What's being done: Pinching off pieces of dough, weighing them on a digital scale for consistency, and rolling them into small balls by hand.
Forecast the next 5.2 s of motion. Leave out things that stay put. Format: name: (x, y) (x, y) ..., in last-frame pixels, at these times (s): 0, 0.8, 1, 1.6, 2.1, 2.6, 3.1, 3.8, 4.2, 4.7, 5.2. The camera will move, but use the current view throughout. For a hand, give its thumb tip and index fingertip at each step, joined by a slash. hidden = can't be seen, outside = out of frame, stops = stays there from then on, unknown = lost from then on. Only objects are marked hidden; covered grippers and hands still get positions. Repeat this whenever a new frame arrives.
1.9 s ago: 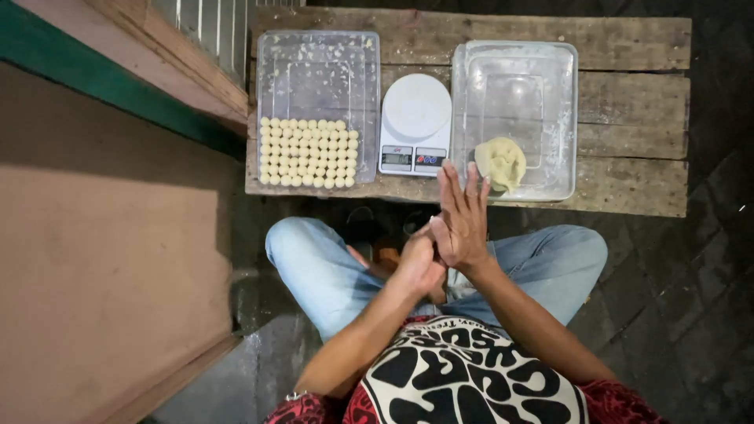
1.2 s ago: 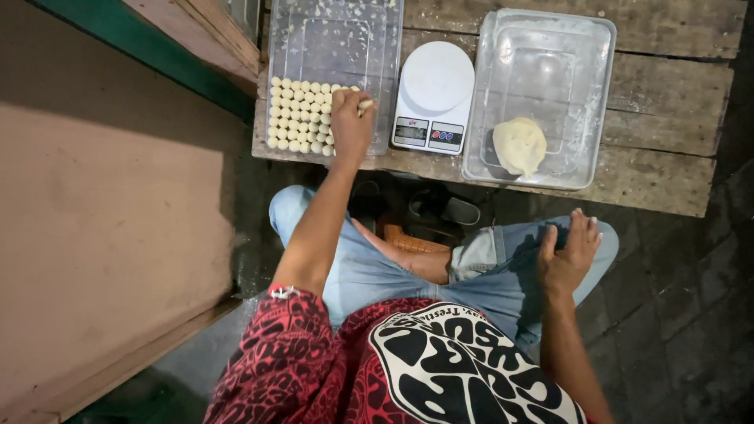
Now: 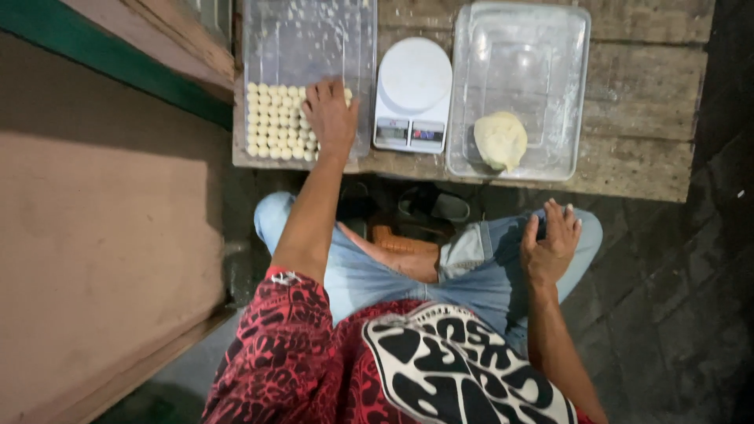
small dough piece: hidden hidden hidden hidden hidden hidden hidden (516, 178) (480, 191) (468, 167) (416, 76)
left hand: (356, 100)/(341, 82) (357, 103)/(335, 80) (356, 101)/(337, 79) (383, 114)/(369, 86) (480, 199)/(488, 175) (486, 182)/(489, 175) (482, 174)/(478, 177) (480, 167)/(482, 169) (488, 205)/(483, 176) (468, 174)/(470, 160) (412, 83)/(413, 76)
right hand: (534, 220)/(546, 205) (534, 213)/(544, 201) (534, 214)/(543, 202) (535, 207)/(543, 194) (517, 173)/(544, 157) (513, 170)/(532, 153) (508, 172)/(519, 167) (512, 185)/(522, 173) (489, 200)/(516, 177) (486, 206)/(507, 177) (485, 211)/(496, 191)

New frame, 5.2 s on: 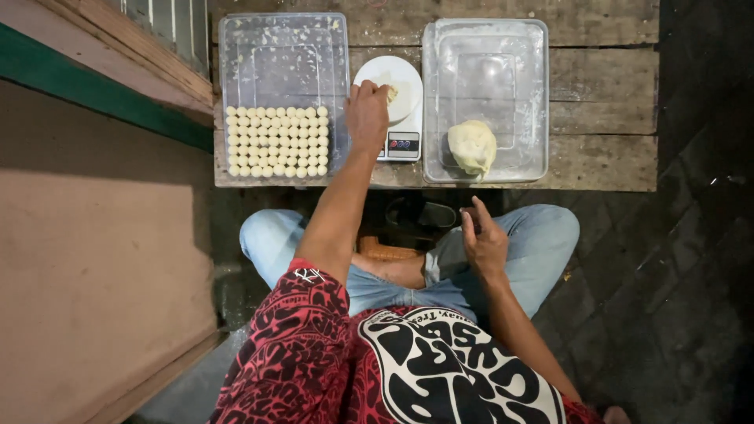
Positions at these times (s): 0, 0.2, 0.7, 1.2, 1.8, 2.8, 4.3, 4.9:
left hand: (386, 99)/(387, 92) (387, 125)/(385, 108) (406, 244)/(406, 248) (407, 239)/(406, 242) (400, 138)/(388, 120) (401, 97)/(406, 85) (431, 197)/(462, 208) (413, 203)/(433, 205)
right hand: (465, 216)/(474, 196) (460, 216)/(468, 197) (438, 224)/(437, 208) (433, 227)/(435, 212) (433, 225)/(434, 210) (433, 223)/(435, 208) (436, 198)/(430, 170) (410, 233)/(413, 175)

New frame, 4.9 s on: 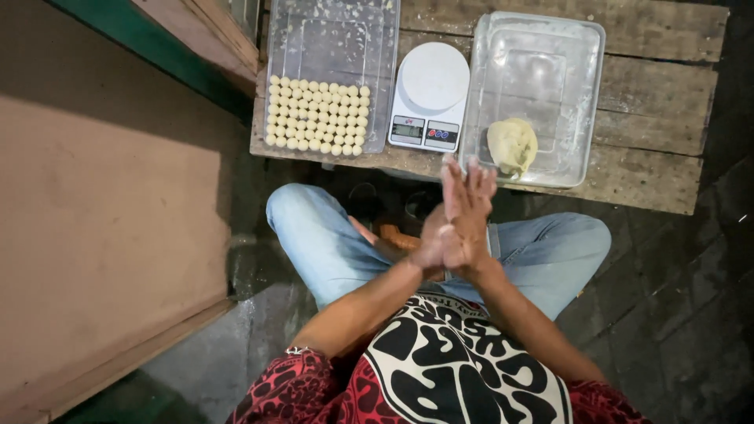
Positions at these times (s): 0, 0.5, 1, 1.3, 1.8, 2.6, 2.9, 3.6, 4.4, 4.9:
left hand: (441, 196)/(460, 200) (452, 198)/(469, 202) (439, 195)/(446, 193) (439, 204)/(440, 193) (377, 154)/(370, 145) (372, 152)/(363, 146) (372, 153)/(363, 146) (464, 210)/(472, 181) (478, 203)/(495, 177) (491, 197)/(526, 166)
right hand: (437, 224)/(446, 167) (448, 193)/(466, 145) (425, 210)/(428, 164) (455, 186)/(473, 153) (460, 218)/(468, 198) (460, 218)/(467, 199) (464, 217)/(470, 201) (533, 180)/(540, 173) (520, 170)/(536, 168) (520, 169)/(532, 167)

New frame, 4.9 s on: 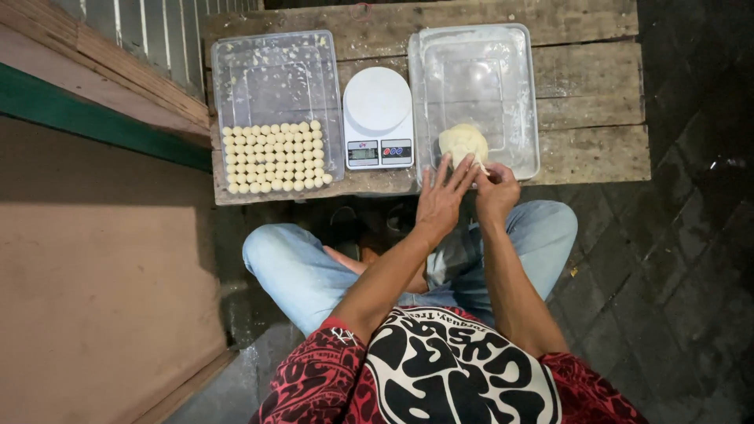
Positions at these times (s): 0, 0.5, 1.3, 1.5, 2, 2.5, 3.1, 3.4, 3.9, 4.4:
small dough piece: (484, 171) (476, 176) (438, 213) (420, 202) (365, 107) (367, 98) (367, 98) (367, 98) (376, 91) (411, 223)
left hand: (452, 200)/(478, 165) (451, 196)/(473, 161) (442, 219)/(443, 205) (420, 207)/(423, 197) (366, 106)/(367, 96) (374, 141)/(376, 153) (402, 238)/(402, 234) (373, 148)/(374, 138) (370, 99)/(372, 96) (407, 234)/(410, 221)
right hand: (475, 168)/(485, 163) (475, 177)/(481, 172) (470, 209)/(465, 198) (467, 210)/(471, 197) (442, 218)/(443, 205) (434, 222)/(434, 213) (415, 225)/(421, 222) (413, 223)/(421, 223) (413, 226)/(417, 223) (411, 228)/(407, 219)

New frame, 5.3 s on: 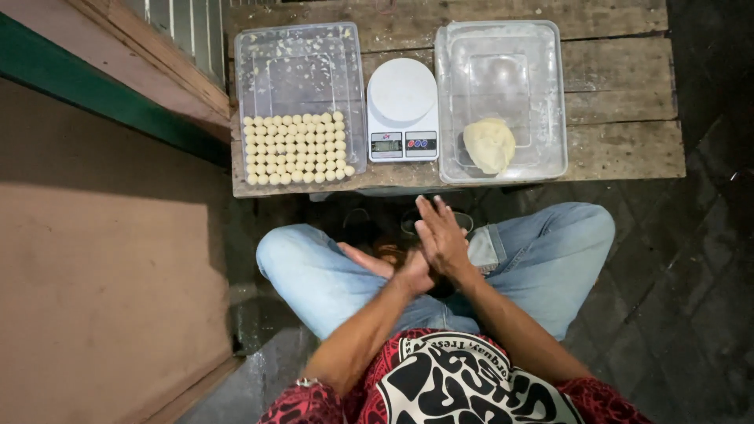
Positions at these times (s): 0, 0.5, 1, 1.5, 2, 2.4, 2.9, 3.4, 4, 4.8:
left hand: (443, 229)/(454, 226) (408, 218)/(436, 209) (395, 215)/(422, 201) (370, 268)/(367, 224) (397, 218)/(435, 206) (373, 246)/(366, 209) (415, 212)/(428, 212) (396, 204)/(413, 194) (421, 231)/(422, 230) (359, 192)/(354, 180)
right hand: (417, 225)/(418, 198) (403, 228)/(406, 193) (388, 255)/(384, 218) (380, 248)/(377, 213) (380, 233)/(376, 200) (387, 230)/(384, 196) (390, 221)/(385, 188) (390, 241)/(387, 205) (397, 225)/(397, 195) (534, 204)/(539, 198)

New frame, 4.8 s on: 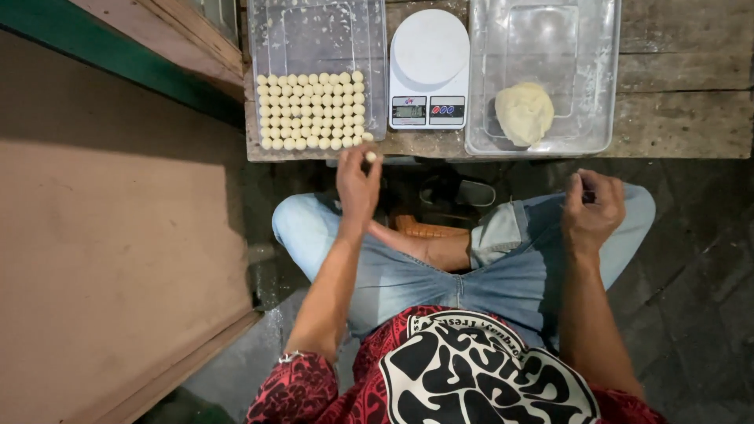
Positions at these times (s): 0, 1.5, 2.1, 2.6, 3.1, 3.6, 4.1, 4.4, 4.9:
small dough piece: (370, 157) (371, 129) stops
left hand: (380, 160)/(375, 146) (377, 135)/(366, 123) (375, 134)/(366, 121) (382, 132)/(367, 120) (502, 181)/(507, 151) (508, 169)/(530, 144) (504, 168)/(526, 140) (503, 167)/(525, 140) (501, 165)/(520, 138)
right hand: (576, 179)/(582, 173) (574, 181)/(581, 174) (572, 176)/(575, 175) (563, 173)/(570, 168) (535, 145)/(568, 127) (536, 138)/(546, 132) (543, 132)/(553, 132) (541, 130)/(553, 130) (539, 147)/(547, 138)

